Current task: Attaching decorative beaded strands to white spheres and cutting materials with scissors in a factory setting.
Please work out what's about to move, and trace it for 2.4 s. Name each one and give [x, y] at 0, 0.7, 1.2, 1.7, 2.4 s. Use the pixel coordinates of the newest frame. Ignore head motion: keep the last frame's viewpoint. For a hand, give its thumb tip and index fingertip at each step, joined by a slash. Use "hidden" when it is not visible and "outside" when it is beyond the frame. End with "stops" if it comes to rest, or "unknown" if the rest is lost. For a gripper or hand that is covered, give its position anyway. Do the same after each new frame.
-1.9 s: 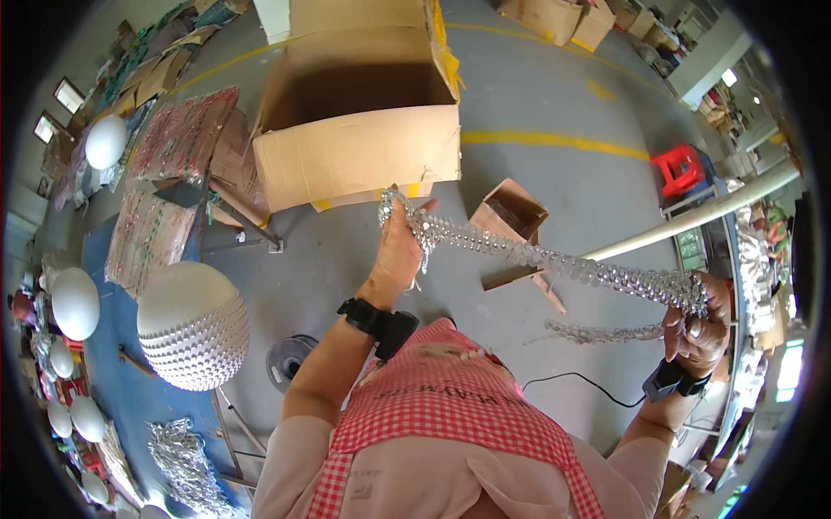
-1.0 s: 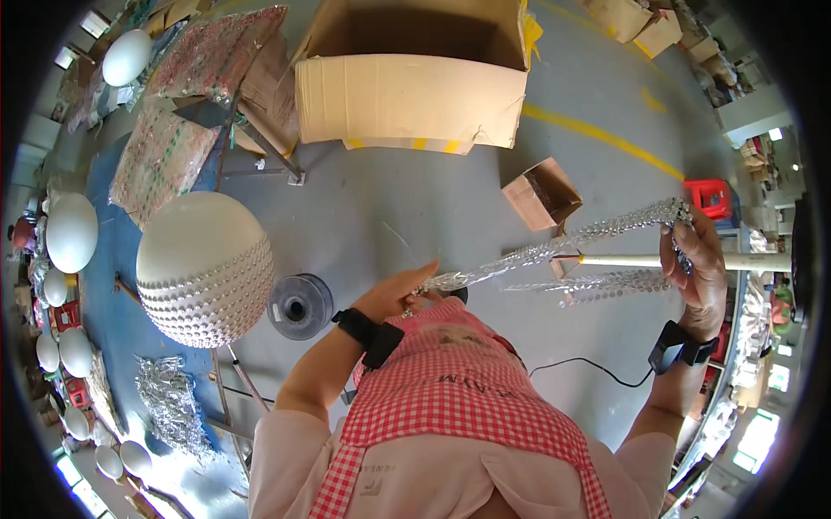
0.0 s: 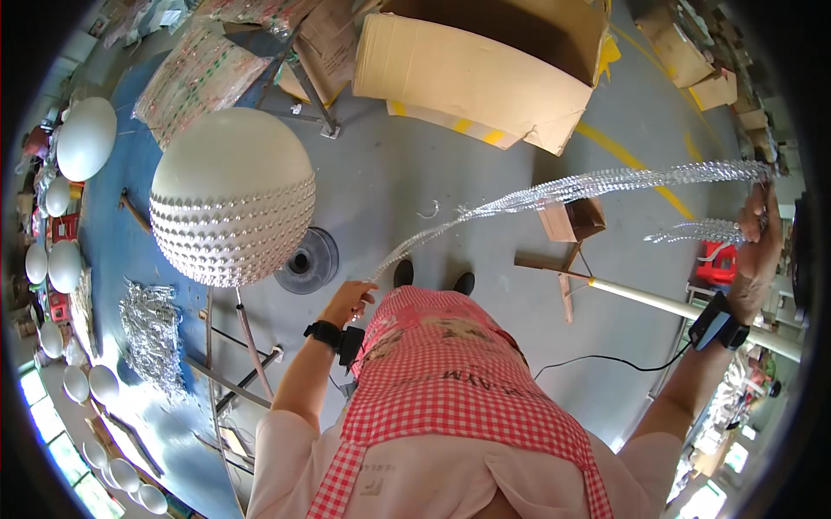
bundle of silver beaded strands: [597, 182] [584, 200] [520, 211] [493, 295] [454, 311]
left hand: [369, 283]/[375, 288] [371, 284]/[381, 289] [456, 237]/[476, 251] [479, 252]/[491, 250] [487, 396]/[492, 382]
right hand: [770, 193]/[758, 190] [741, 182]/[721, 169] [613, 245]/[602, 232] [522, 330]/[517, 330] [426, 260]/[416, 250]

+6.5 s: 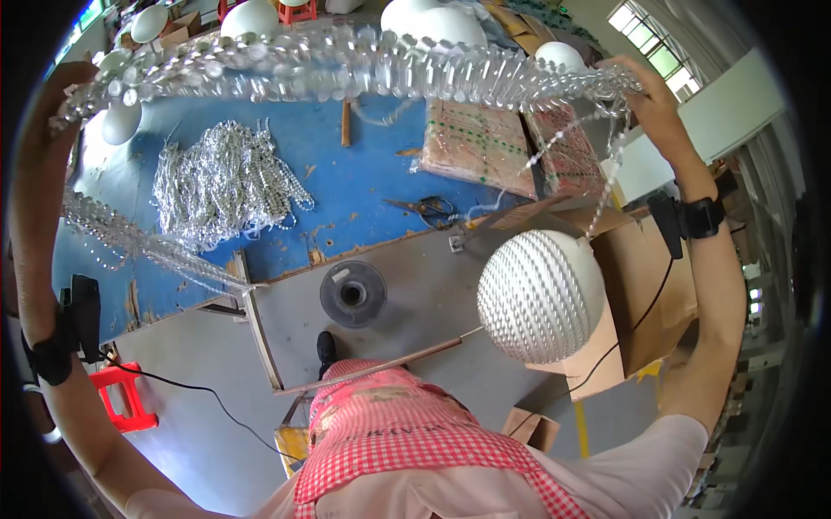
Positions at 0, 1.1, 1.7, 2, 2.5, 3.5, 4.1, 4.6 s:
bundle of silver beaded strands: [331, 65] [213, 299] [235, 305] [243, 311] [259, 335] [262, 324] stops
large black scissors: [426, 208] [426, 208] [443, 214] [445, 213] [471, 190] [648, 179] [666, 169] [624, 113]
left hand: [79, 117]/[91, 72] [140, 352]/[142, 326] [261, 362]/[262, 352] [276, 360]/[276, 354] [277, 373]/[277, 370] [237, 379]/[238, 363] [493, 385]/[530, 364] [574, 331]/[577, 323]
right hand: [627, 83]/[615, 51] [452, 240]/[449, 231] [459, 223]/[450, 207] [458, 218]/[449, 203] [484, 199]/[478, 183] [640, 176]/[648, 159] [681, 165]/[694, 152] [661, 155]/[665, 132]

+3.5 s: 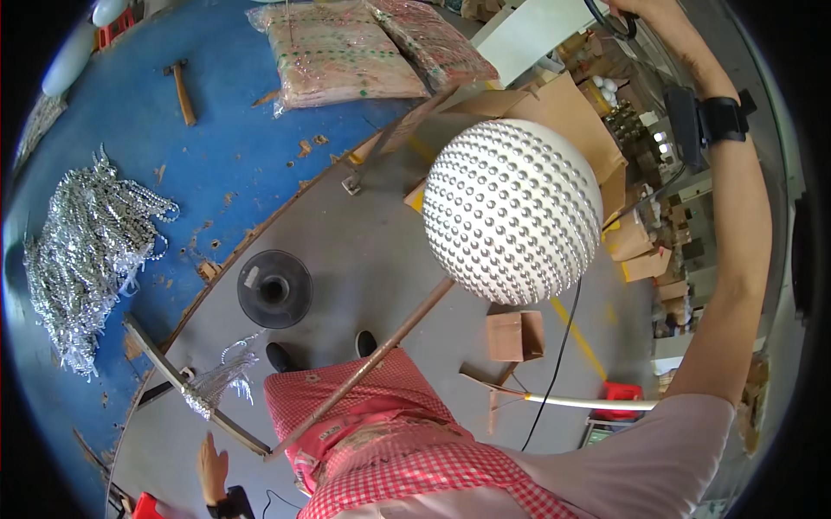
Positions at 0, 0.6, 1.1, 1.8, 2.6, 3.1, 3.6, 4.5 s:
bundle of silver beaded strands: [205, 393] [205, 393] [205, 393] [205, 393] [205, 393] [205, 393] [205, 393] [235, 332]
large black scissors: [608, 13] [630, 1] outside outside hidden hidden hidden [357, 402]
left hand: [224, 456]/[213, 439] [544, 320]/[585, 269] [582, 207]/[581, 196] [590, 199]/[591, 190] [451, 387]/[456, 361] outside outside [242, 398]/[255, 395]
right hand: [595, 12]/outside outside outside [655, 3]/outside [629, 282]/[643, 235] [480, 362]/[470, 347] [391, 386]/[381, 374] [360, 422]/[344, 405]

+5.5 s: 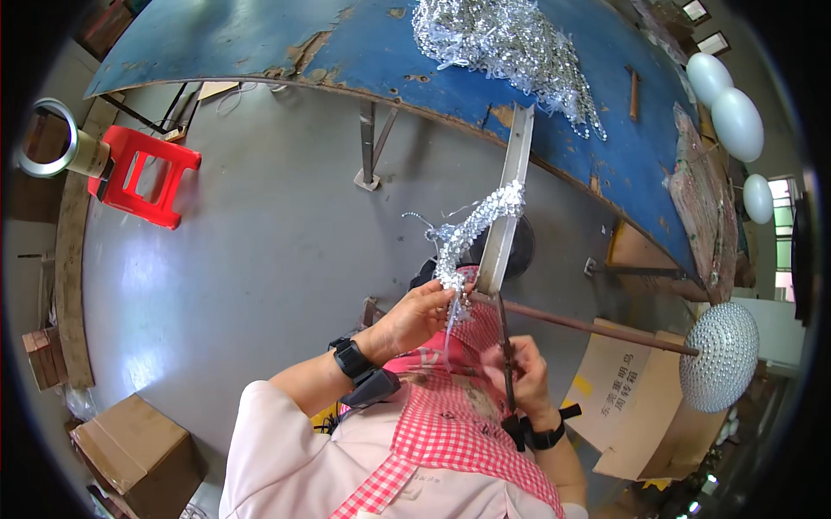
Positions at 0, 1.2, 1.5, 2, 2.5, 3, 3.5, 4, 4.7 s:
large black scissors: [506, 357] [551, 352] [506, 345] [517, 377] [506, 382] stops
left hand: [450, 289]/[463, 283] [456, 306]/[463, 306] [466, 328]/[476, 304] [463, 332]/[474, 300] [461, 322]/[474, 298] stops
right hand: [483, 375]/[498, 351] [512, 363]/[532, 342] [493, 359]/[511, 337] [505, 406]/[519, 369] [500, 415]/[508, 387] [501, 412]/[505, 386] [500, 412]/[505, 386] [498, 412]/[503, 387] [495, 411]/[504, 379]

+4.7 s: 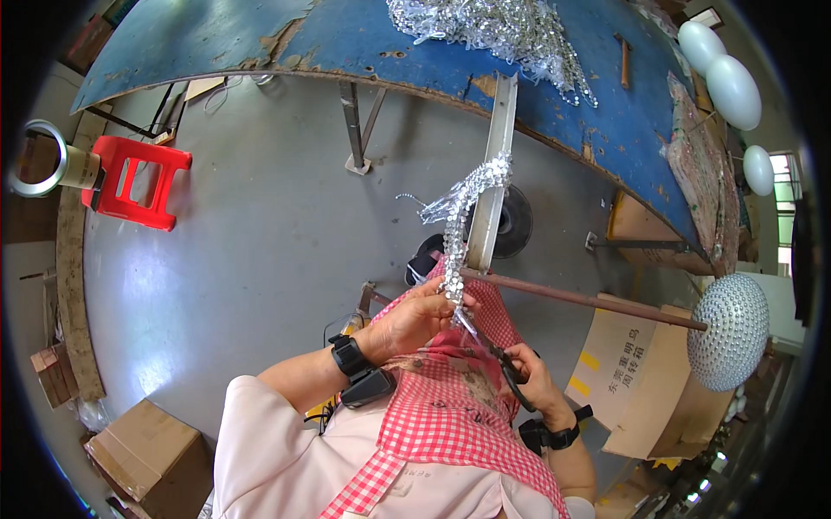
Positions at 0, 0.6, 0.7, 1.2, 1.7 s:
large black scissors: [501, 358] [504, 357] [504, 352] [516, 351] [525, 349]
left hand: [452, 304]/[467, 279] [450, 298]/[461, 294] [454, 299]/[463, 296] [453, 297]/[461, 296] [445, 294]/[454, 293]
right hand: [496, 392]/[503, 359] [504, 386]/[499, 357] [501, 384]/[500, 354] [519, 377]/[530, 350] [539, 365]/[547, 343]

